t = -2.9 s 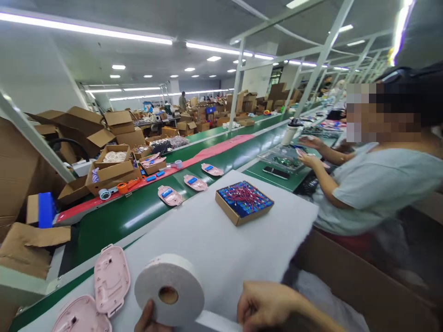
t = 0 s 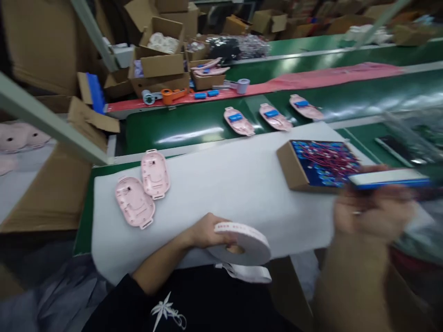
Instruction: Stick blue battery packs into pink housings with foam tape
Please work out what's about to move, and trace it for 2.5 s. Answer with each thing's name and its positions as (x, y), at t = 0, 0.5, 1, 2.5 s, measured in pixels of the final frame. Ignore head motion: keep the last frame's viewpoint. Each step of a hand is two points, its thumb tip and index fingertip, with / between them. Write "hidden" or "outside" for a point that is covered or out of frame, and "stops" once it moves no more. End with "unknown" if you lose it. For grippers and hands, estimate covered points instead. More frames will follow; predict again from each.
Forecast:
blue battery pack: (187, 177) (154, 161) (148, 159) (161, 177)
pink plastic housing: (155, 174) (155, 174) (155, 174) (172, 186)
left hand: (236, 240)/(234, 235) (239, 247)/(241, 233) (238, 250)/(241, 234) (239, 257)/(246, 242)

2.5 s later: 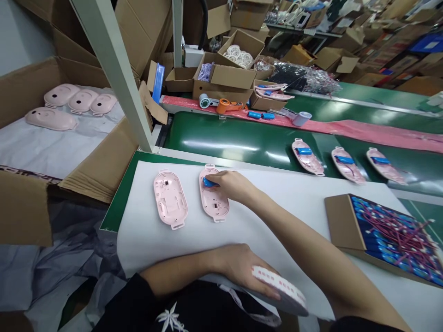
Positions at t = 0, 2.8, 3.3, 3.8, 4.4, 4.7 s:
white foam tape roll: (273, 290) hidden hidden hidden (278, 265) (283, 270)
blue battery pack: (210, 182) (301, 148) stops
blue battery pack: hidden hidden (386, 207) (291, 236) (304, 251) (308, 272)
pink plastic housing: (214, 194) (306, 154) stops
right hand: (214, 185)/(211, 185) (377, 222)/(365, 207) outside/(429, 211) (314, 239)/(306, 230) (335, 270)/(321, 240) (350, 304)/(328, 263)

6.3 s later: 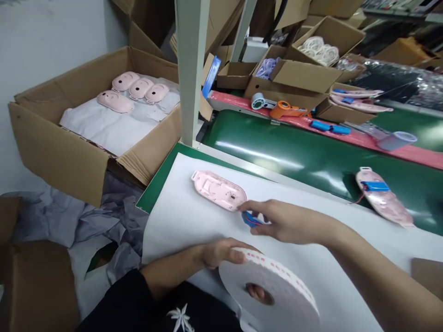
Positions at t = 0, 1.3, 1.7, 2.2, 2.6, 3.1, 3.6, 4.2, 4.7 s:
white foam tape roll: (267, 293) (271, 286) (258, 268) (269, 254) (406, 331) (348, 311) (334, 294) (345, 297) outside
blue battery pack: (251, 219) (252, 158) (354, 150) stops
pink plastic housing: (219, 190) (257, 168) (353, 157) stops
left hand: (244, 258)/(262, 266) (250, 264)/(269, 283) (236, 231)/(254, 254) (270, 214)/(275, 236) (417, 279)/(399, 295) (394, 290)/(346, 260) (312, 328)/(332, 301) (297, 314)/(325, 289) outside
right hand: (248, 224)/(236, 211) (261, 163)/(256, 161) (325, 217)/(318, 199) (330, 312)/(328, 285) outside/(323, 330) outside outside outside outside

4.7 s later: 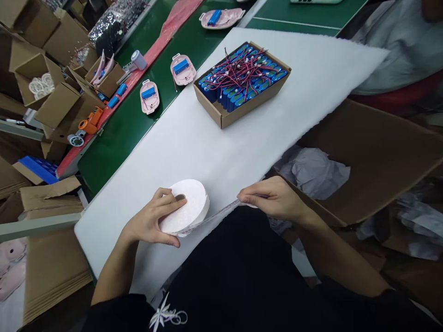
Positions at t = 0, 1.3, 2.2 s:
white foam tape roll: (183, 207) (188, 202) (182, 179)
left hand: (178, 247)/(189, 201) (178, 231)/(190, 205) (201, 195)/(194, 177)
right hand: (239, 196)/(237, 202) (214, 192)/(220, 198) (205, 193)/(217, 201)

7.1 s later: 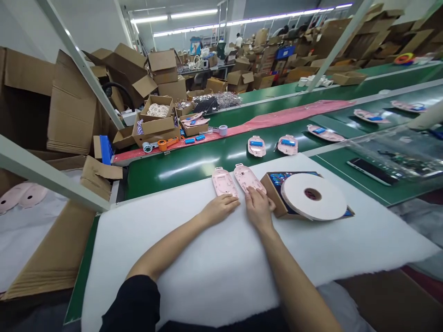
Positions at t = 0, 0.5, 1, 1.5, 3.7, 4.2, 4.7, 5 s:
pink plastic housing: (249, 181) (261, 211) (252, 223) (252, 206) (256, 191) stops
pink plastic housing: (224, 185) (221, 186) (215, 185) (215, 186) (230, 194) stops
pink plastic housing: hidden hidden hidden hidden hidden hidden (146, 228) (185, 212)
pink plastic housing: hidden hidden hidden hidden hidden hidden (168, 227) (201, 212)
left hand: (235, 208)/(240, 203) (221, 205)/(227, 203) (212, 202)/(217, 198) (215, 205)/(218, 203) unknown
right hand: (249, 196)/(246, 189) (279, 235)/(261, 220) (277, 234)/(258, 228) (241, 219)/(241, 209) (175, 230)/(173, 224) (172, 241)/(170, 226) (177, 240)/(176, 219) (203, 211)/(202, 203)

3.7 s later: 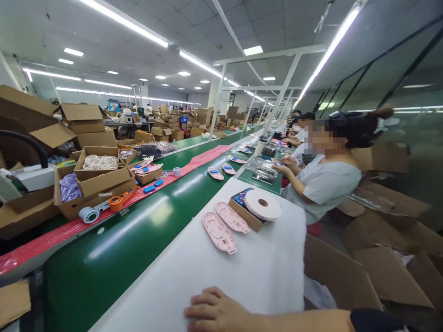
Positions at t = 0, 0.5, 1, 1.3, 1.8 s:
pink plastic housing: hidden hidden outside (200, 292) (190, 311)
pink plastic housing: hidden hidden outside (213, 277) (211, 270)
right hand: outside/(189, 331) outside outside/(202, 316) (217, 273)/(206, 262) (220, 248)/(213, 240)

